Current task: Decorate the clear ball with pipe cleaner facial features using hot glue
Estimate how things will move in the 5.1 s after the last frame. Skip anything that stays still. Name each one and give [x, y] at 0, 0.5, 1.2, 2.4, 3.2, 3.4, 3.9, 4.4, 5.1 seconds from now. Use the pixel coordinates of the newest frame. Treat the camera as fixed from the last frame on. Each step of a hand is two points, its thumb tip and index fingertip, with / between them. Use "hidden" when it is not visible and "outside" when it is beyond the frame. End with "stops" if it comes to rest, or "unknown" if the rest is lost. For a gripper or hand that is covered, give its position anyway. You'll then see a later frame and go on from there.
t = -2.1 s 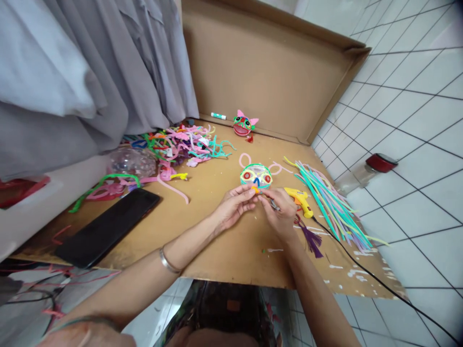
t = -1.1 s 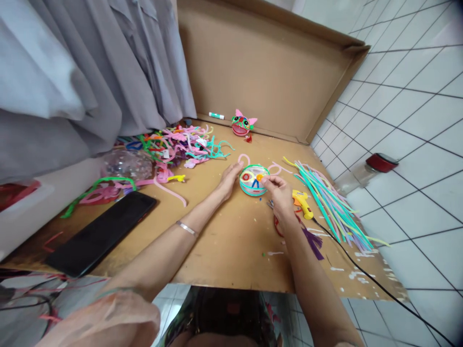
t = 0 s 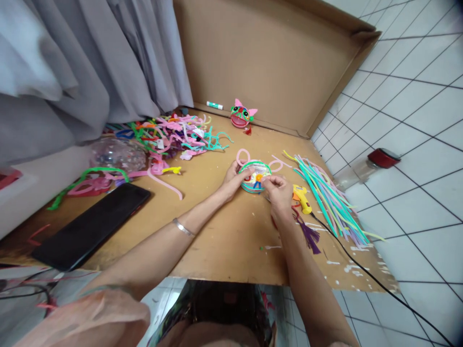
left hand: [255, 170]/[248, 164] [254, 172]/[249, 165] [261, 179]/[250, 165] stops
right hand: [262, 179]/[262, 180] [264, 180]/[262, 182] [264, 182]/[263, 185] [266, 177]/[278, 172] stops

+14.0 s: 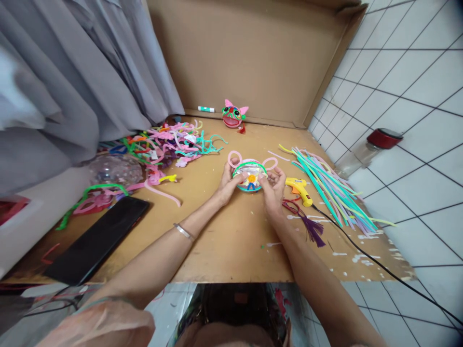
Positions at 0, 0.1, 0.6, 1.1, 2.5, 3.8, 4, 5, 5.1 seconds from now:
left hand: [246, 174]/[239, 161] [248, 177]/[240, 161] [254, 181]/[241, 160] [252, 180]/[239, 158] [221, 161]/[221, 163] [227, 173]/[228, 179] [224, 170]/[224, 174] [228, 171]/[229, 177] [227, 171]/[229, 177]
right hand: [260, 175]/[274, 168] [258, 176]/[274, 168] [255, 177]/[275, 166] [254, 177]/[272, 164] [283, 168]/[283, 175] [271, 179]/[270, 180] [272, 181]/[270, 181] [279, 177]/[276, 175] [277, 176]/[275, 177]

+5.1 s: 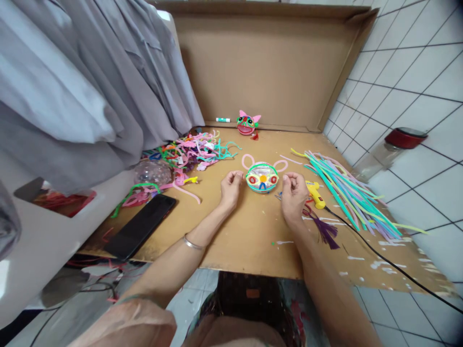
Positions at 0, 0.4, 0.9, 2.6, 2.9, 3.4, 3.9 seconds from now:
left hand: [240, 173]/[242, 178] [240, 173]/[240, 178] [218, 157]/[215, 153] [212, 153]/[208, 150] [214, 154]/[206, 153] [207, 148]/[209, 147] unknown

